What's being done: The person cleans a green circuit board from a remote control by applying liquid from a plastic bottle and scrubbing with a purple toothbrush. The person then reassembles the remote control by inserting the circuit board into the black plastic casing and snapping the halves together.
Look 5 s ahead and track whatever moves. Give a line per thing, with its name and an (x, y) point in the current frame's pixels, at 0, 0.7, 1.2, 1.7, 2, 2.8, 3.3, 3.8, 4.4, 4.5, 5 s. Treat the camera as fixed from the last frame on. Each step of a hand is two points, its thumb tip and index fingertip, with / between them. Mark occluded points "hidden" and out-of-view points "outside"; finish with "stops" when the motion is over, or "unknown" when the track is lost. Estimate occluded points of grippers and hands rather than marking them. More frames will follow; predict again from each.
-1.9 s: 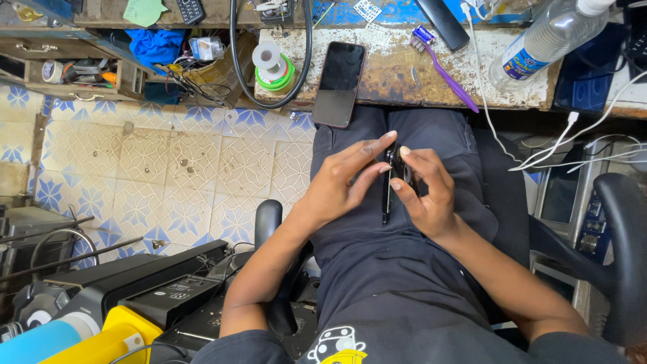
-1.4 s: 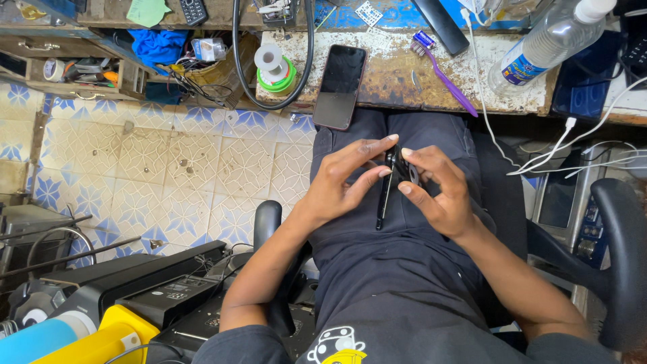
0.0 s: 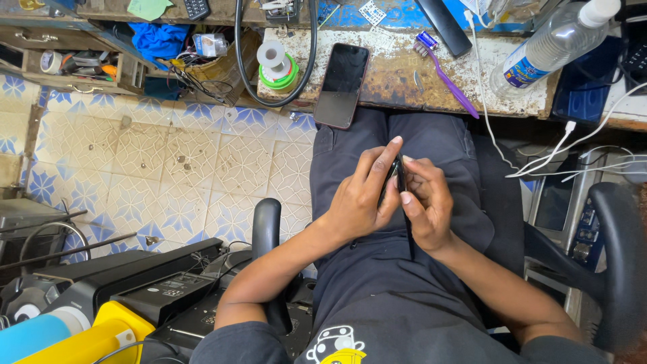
black remote control: (397, 187) (399, 191) (393, 201) (374, 198) (369, 184) (355, 185) (355, 185) (363, 187) (376, 169) (374, 169) (386, 184)
left hand: (393, 178)/(400, 137) (392, 182)/(402, 137) (393, 185)/(390, 135) (355, 154)/(370, 127) (345, 144)/(353, 118) (296, 116)/(331, 147) (309, 117)/(330, 148) (338, 150)/(343, 148) (386, 157)/(380, 150) (382, 154)/(378, 149) (385, 150)/(395, 138)
right hand: (405, 191)/(405, 158) (406, 190)/(412, 159) (396, 189)/(404, 156) (395, 186)/(395, 171) (380, 179)/(370, 196) (367, 181)/(355, 203) (367, 180)/(354, 204) (375, 177)/(354, 190) (376, 175)/(377, 152) (377, 174)/(376, 155) (375, 164)/(370, 162)

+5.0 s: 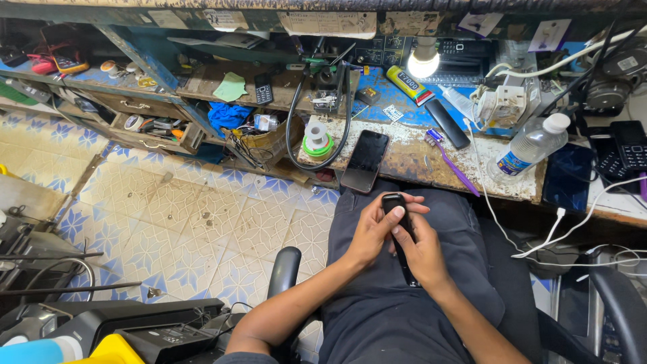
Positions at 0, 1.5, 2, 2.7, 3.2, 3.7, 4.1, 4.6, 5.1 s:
black remote control: (402, 240) (367, 216) (366, 219) (378, 218) (382, 213) (378, 213) (365, 209) (364, 213) (362, 214)
left hand: (403, 208)/(411, 201) (351, 184)/(367, 196) (376, 200)/(373, 223) (351, 189)/(386, 207) (386, 198)/(386, 197) (384, 194)/(382, 194) (358, 181)/(379, 184) (327, 178)/(365, 202) (327, 180)/(364, 202)
right hand: (393, 223)/(389, 222) (370, 247)/(372, 253) (367, 254)/(377, 259) (389, 237)/(381, 264) (390, 227)/(388, 242) (378, 232)/(382, 241) (370, 253)/(368, 253) (371, 255)/(369, 260) (386, 230)/(374, 256)

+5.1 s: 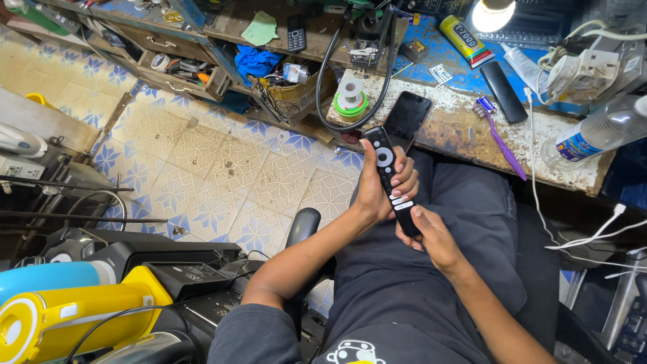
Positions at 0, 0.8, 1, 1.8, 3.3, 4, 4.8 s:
black remote control: (392, 182) (415, 185) (417, 187) (410, 195) (402, 203) (393, 198) (390, 194)
left hand: (359, 141)/(396, 170) (419, 174)/(428, 167) (426, 183)/(431, 173) (409, 164)/(419, 158) (399, 151)/(413, 166) (362, 136)/(395, 159) (356, 134)/(391, 154)
right hand: (417, 203)/(399, 228) (428, 211)/(406, 216) (420, 217)/(403, 211) (428, 212)/(400, 223) (418, 206)/(400, 222) (401, 219)/(384, 226) (398, 231)/(379, 222)

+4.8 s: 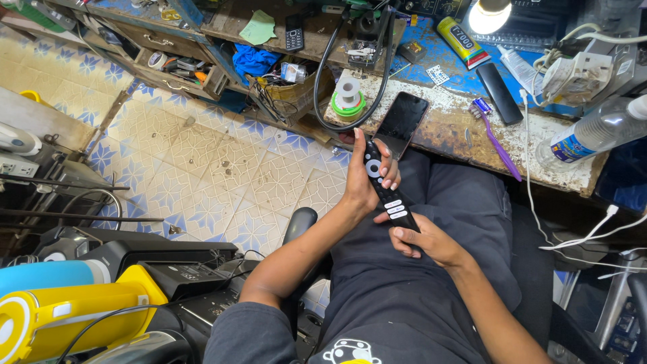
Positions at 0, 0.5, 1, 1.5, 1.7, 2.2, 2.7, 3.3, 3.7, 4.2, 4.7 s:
black remote control: (387, 192) (385, 186) (390, 181) (395, 180) (394, 182) (392, 183) (393, 183) (393, 183) (392, 182) (397, 176) (379, 164)
left hand: (354, 132)/(388, 153) (353, 130)/(384, 146) (356, 132)/(388, 142) (381, 144)/(406, 157) (389, 146)/(406, 161) (387, 144)/(404, 163) (388, 144)/(405, 164) (391, 144)/(407, 164) (387, 143)/(404, 163) (389, 149)/(407, 150) (369, 134)/(397, 140)
right hand: (394, 229)/(376, 220) (390, 226)/(383, 219) (398, 210)/(393, 216) (391, 218)/(397, 219) (391, 219)/(396, 223) (406, 205)/(397, 225) (405, 203)/(397, 227) (393, 218)/(398, 229) (391, 219)/(398, 228) (391, 215)/(403, 189) (499, 106)/(492, 95)

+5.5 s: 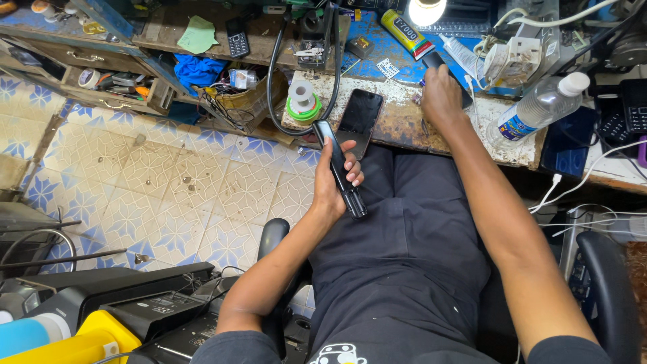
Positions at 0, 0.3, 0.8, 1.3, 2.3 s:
blue AAA battery: (439, 81) (442, 75) (363, 186) (351, 206) (353, 205)
left hand: (328, 138)/(353, 144) (317, 138)/(354, 141) (307, 143)/(346, 139) (307, 142)/(345, 138) (312, 144)/(348, 143)
right hand: (428, 84)/(429, 80) (433, 74)/(433, 71) (372, 183)/(370, 174) (363, 215)/(356, 209) (364, 212)/(356, 200)

